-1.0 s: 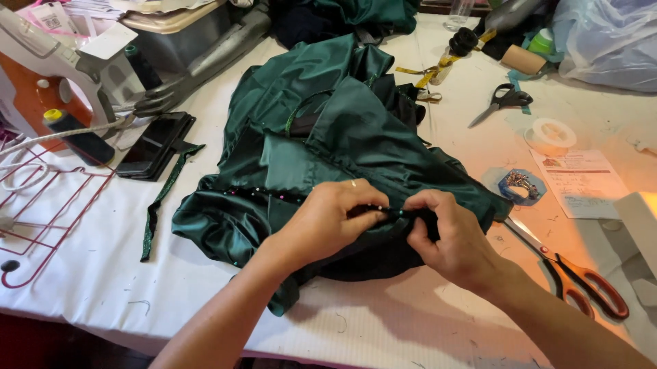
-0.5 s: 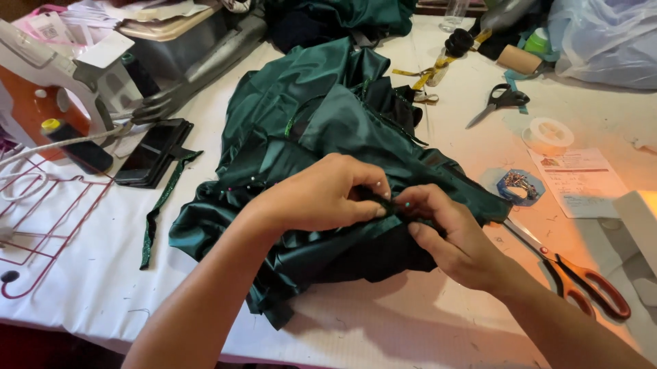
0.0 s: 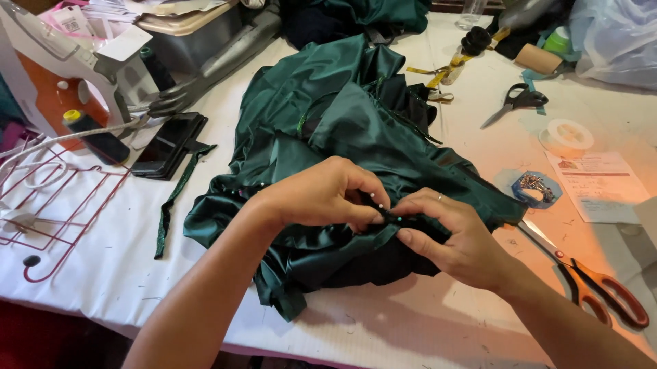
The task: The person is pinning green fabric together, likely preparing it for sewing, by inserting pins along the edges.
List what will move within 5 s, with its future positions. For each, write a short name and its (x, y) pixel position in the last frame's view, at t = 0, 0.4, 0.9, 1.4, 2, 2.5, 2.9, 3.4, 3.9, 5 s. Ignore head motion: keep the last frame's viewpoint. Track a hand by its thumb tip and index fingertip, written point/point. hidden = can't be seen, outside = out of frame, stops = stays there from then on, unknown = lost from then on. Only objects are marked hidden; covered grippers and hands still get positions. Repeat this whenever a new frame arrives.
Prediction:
left hand: (374, 220)/(387, 215) (373, 213)/(382, 214) (371, 213)/(377, 214) (369, 209)/(389, 195) (372, 235)/(371, 218) (310, 237)/(329, 218) (357, 221)/(330, 198) (355, 246)/(354, 179) (339, 217)/(357, 211) (368, 232)/(371, 219)
right hand: (401, 231)/(394, 214) (396, 225)/(390, 214) (389, 225)/(387, 218) (384, 225)/(388, 213) (390, 218)/(393, 215) (385, 220)/(389, 219) (388, 225)/(384, 222) (387, 226)/(387, 226) (389, 224)/(387, 225) (384, 231)/(381, 230)

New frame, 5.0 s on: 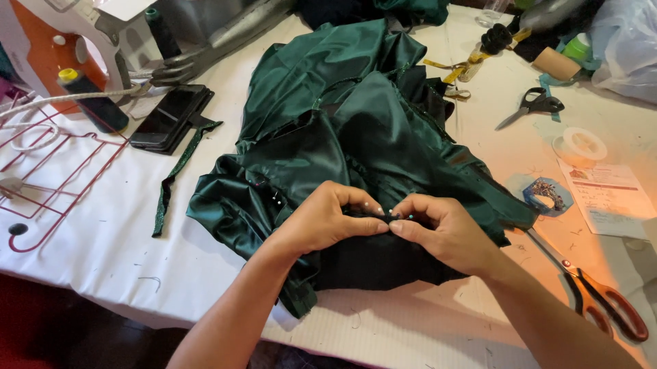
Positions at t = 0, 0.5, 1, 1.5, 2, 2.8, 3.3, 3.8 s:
left hand: (383, 228)/(386, 214) (379, 222)/(379, 211) (377, 220)/(378, 211) (376, 226)/(377, 215) (370, 220)/(371, 212) stops
right hand: (398, 227)/(393, 226) (406, 226)/(398, 222) (393, 223)/(386, 219) (390, 221)/(387, 229) (410, 236)/(393, 221) (392, 221)/(383, 216) (396, 229)/(382, 213) (398, 220)/(390, 221)

